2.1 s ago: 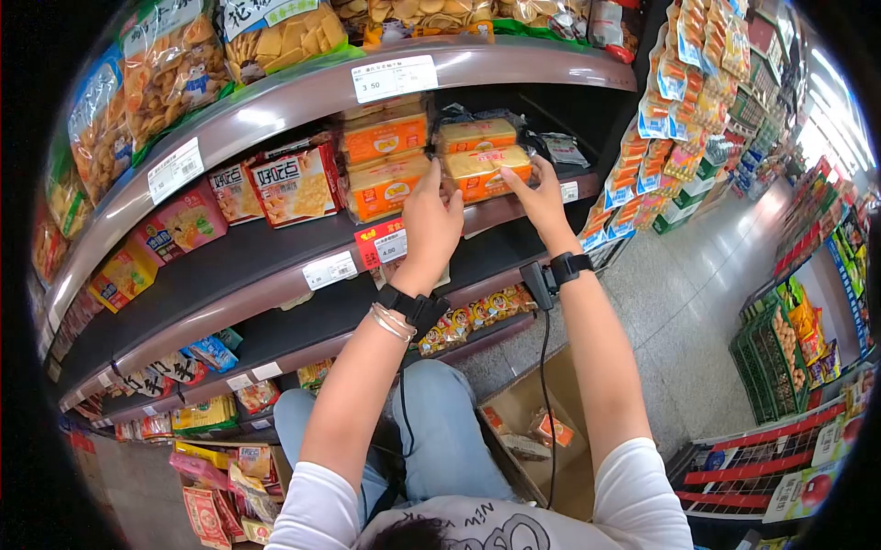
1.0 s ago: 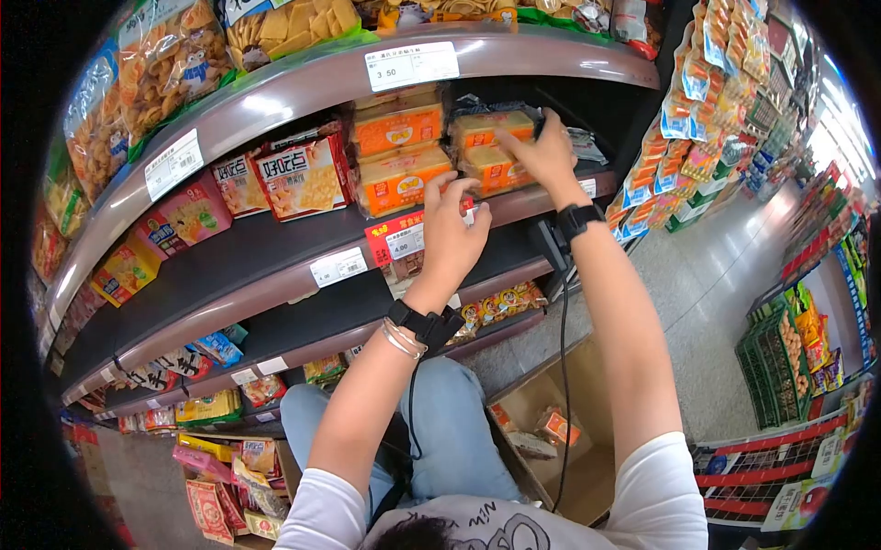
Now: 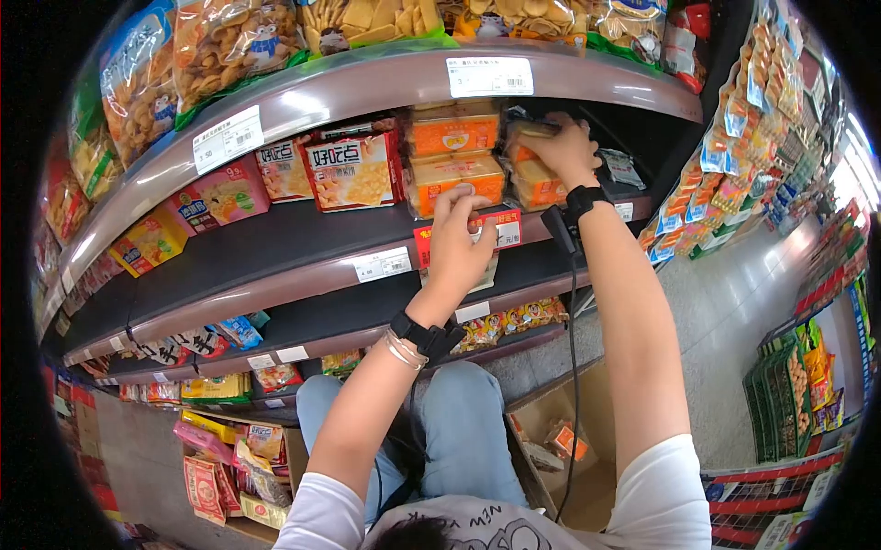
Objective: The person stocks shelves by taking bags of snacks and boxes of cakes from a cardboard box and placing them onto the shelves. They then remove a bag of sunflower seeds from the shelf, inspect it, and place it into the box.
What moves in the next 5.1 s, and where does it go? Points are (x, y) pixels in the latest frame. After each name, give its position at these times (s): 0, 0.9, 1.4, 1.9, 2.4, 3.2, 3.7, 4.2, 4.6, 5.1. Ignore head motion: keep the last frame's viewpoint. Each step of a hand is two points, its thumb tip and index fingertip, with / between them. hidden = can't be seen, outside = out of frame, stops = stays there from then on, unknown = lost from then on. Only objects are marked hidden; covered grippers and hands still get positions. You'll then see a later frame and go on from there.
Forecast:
orange cracker pack: (538, 184) (538, 184) (538, 184) (538, 184) (538, 184) (538, 184) (538, 184) (538, 184) (549, 181) (563, 165)
orange cracker pack: (534, 136) (456, 151) (463, 157) (456, 151) (452, 148) (451, 154) (450, 145) (462, 148) stops
left hand: (488, 221)/(485, 201) (465, 231)/(463, 214) (438, 213)/(408, 186) (442, 214)/(404, 186) (433, 204)/(394, 181) (428, 207)/(395, 185) (430, 211)/(400, 186) stops
right hand: (520, 142)/(552, 117) (444, 143)/(481, 126) (460, 172)/(489, 132) (459, 159)/(486, 129) (463, 169)/(479, 126) (458, 177)/(475, 136) (459, 167)/(468, 130) (509, 173)/(547, 125) (518, 196)/(566, 159) (546, 168)/(585, 151)

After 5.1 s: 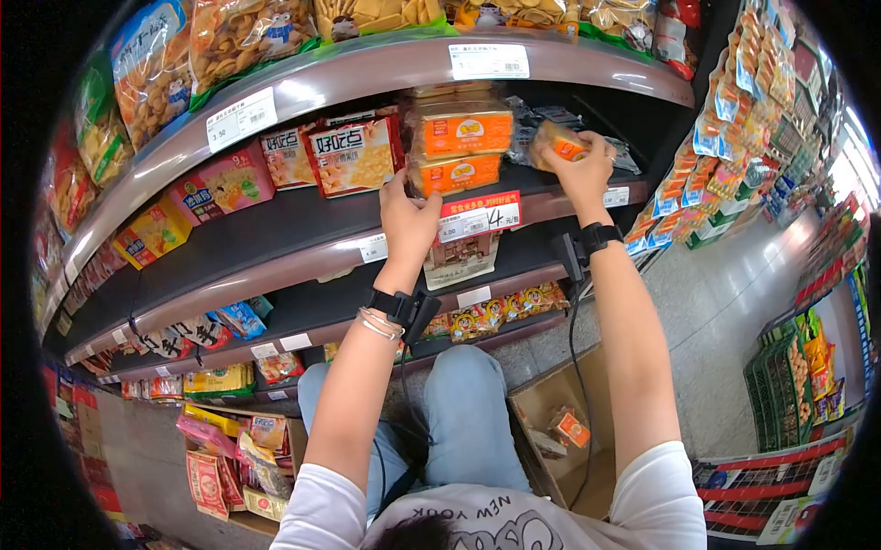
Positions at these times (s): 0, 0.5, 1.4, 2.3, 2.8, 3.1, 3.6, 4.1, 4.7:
orange cracker pack: (559, 146) (508, 95) (443, 97) (464, 94) stops
orange cracker pack: (571, 429) (571, 429) (571, 429) (571, 429) (571, 429) (568, 424) (574, 410) (579, 384) (528, 365)
left hand: (433, 195)/(405, 171) (434, 196)/(403, 169) (435, 196)/(400, 169) (592, 341)/(591, 338) (570, 389)/(567, 388) (567, 388)/(565, 390) (571, 391)/(566, 392) (586, 387)/(575, 368) (485, 346)/(496, 336)
right hand: (543, 150)/(580, 135) (471, 100)/(541, 76) (410, 100)/(461, 63) (626, 354)/(628, 353) (572, 436)/(590, 428) (568, 437)/(584, 427) (567, 423)/(584, 416) (579, 404)/(597, 387) (549, 385)/(566, 351)

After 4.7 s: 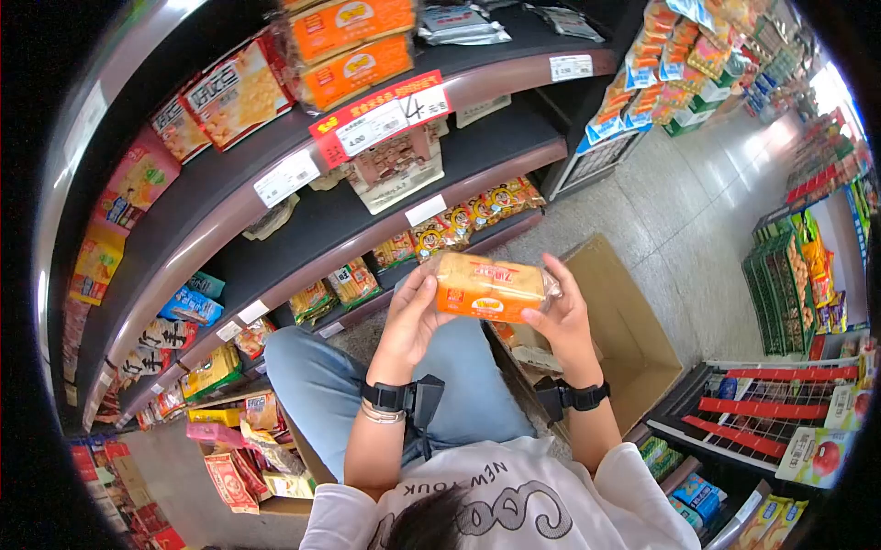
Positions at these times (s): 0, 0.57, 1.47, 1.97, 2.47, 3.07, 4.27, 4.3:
orange cracker pack: (491, 289) (474, 291) (462, 174) (360, 140) (360, 152) (423, 70) (487, 25) (486, 25)
silver snack packets: (461, 25) (461, 25) (461, 25) (445, 19) (476, 15) outside hidden hidden
left hand: (429, 275)/(445, 258) (412, 283)/(428, 266) (444, 206)/(406, 146) (357, 172)/(320, 143) (353, 183)/(321, 153) (422, 87)/(379, 59) (461, 62)/(428, 11) (461, 65)/(426, 13)
right hand: (522, 311)/(538, 263) (511, 311)/(519, 273) (501, 198)/(514, 137) (441, 49)/(435, 25) (468, 40)/(456, 29) (487, 50)/(480, 24) (511, 37)/(519, 5) (510, 37)/(518, 4)

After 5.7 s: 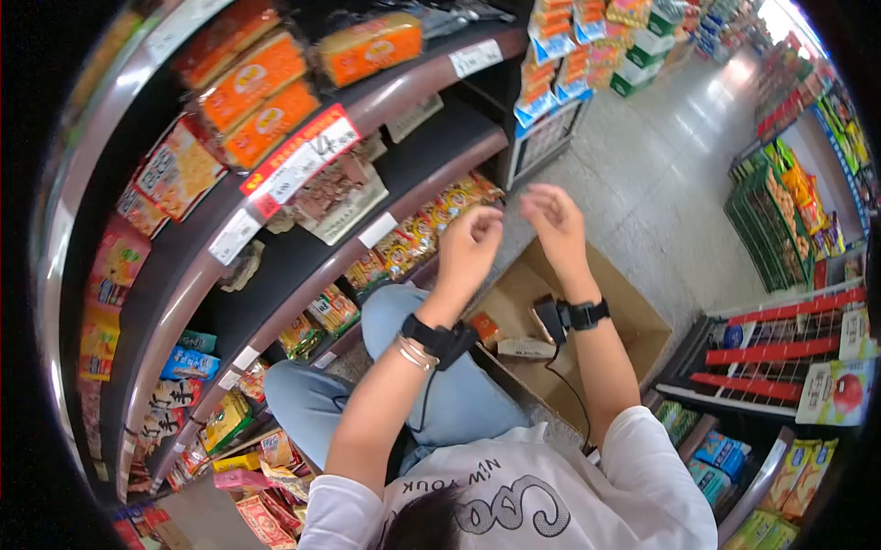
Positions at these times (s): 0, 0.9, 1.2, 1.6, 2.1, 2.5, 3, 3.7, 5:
orange cracker pack: hidden (545, 310) (544, 309) (551, 307) (544, 290) (544, 292) (550, 285) (545, 293) (533, 298)
left hand: (498, 223)/(499, 217) (524, 301)/(527, 298) (526, 300)/(527, 297) (526, 298)/(527, 297) (530, 285)/(512, 284) (525, 285)/(521, 282) (520, 283)/(520, 272) (515, 281)/(516, 267) (519, 292)/(530, 286)
right hand: (528, 205)/(531, 189) (543, 332)/(560, 318) (545, 328)/(558, 320) (548, 326)/(569, 319) (555, 318)/(561, 283) (557, 316)/(558, 281) (575, 300)/(576, 281) (561, 315)/(575, 291) (555, 301)/(567, 281)

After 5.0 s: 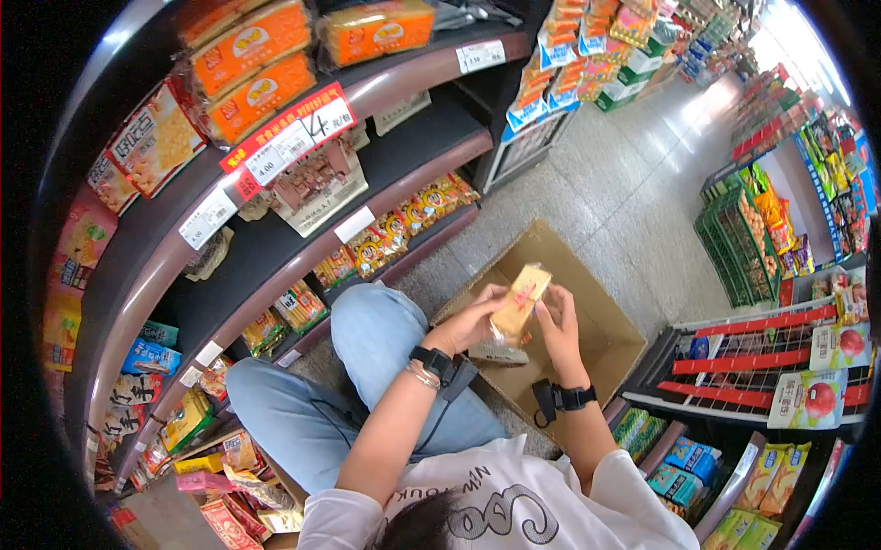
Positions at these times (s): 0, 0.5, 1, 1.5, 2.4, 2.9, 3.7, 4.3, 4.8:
orange cracker pack: (519, 302) (500, 252) (413, 80) (393, 32) (385, 32) (383, 36) stops
left hand: (503, 296)/(513, 291) (494, 264)/(451, 215) (367, 115)/(342, 100) (355, 76)/(324, 48) (364, 72)/(320, 48) (359, 78)/(321, 54) (514, 226)/(511, 222) (508, 293)/(503, 291) (511, 295)/(507, 295)
right hand: (538, 307)/(550, 288) (494, 308)/(527, 255) (458, 95)/(474, 54) (432, 33)/(453, 8) (416, 28)/(436, 6) (416, 36)/(432, 11) (548, 244)/(546, 235) (474, 311)/(476, 304) (470, 311)/(475, 308)

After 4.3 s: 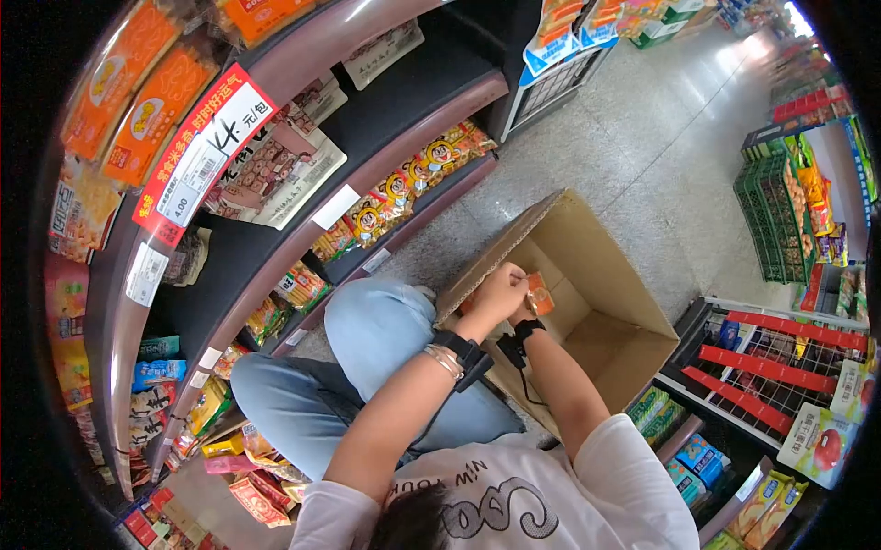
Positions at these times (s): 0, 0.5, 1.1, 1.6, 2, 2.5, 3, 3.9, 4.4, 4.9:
orange cracker pack: hidden hidden hidden (555, 321) (545, 328) (548, 324) (546, 321) (539, 327) (520, 320) (516, 319)
left hand: (526, 282)/(521, 276) (530, 283)/(525, 280) (532, 287)/(526, 278) (540, 309)/(536, 290) (518, 301)/(524, 293) (520, 309)/(519, 287) (524, 335)/(531, 283) (528, 338)/(530, 303) (525, 311)/(522, 280) (521, 311)/(518, 274)
right hand: (488, 288)/(491, 278) (485, 284)/(491, 279) (511, 294)/(513, 287) (587, 319)/(595, 299) (590, 324)/(590, 294) (585, 317)/(577, 300) (583, 313)/(584, 298) (582, 311)/(596, 289) (533, 313)/(537, 279) (531, 315)/(529, 290)

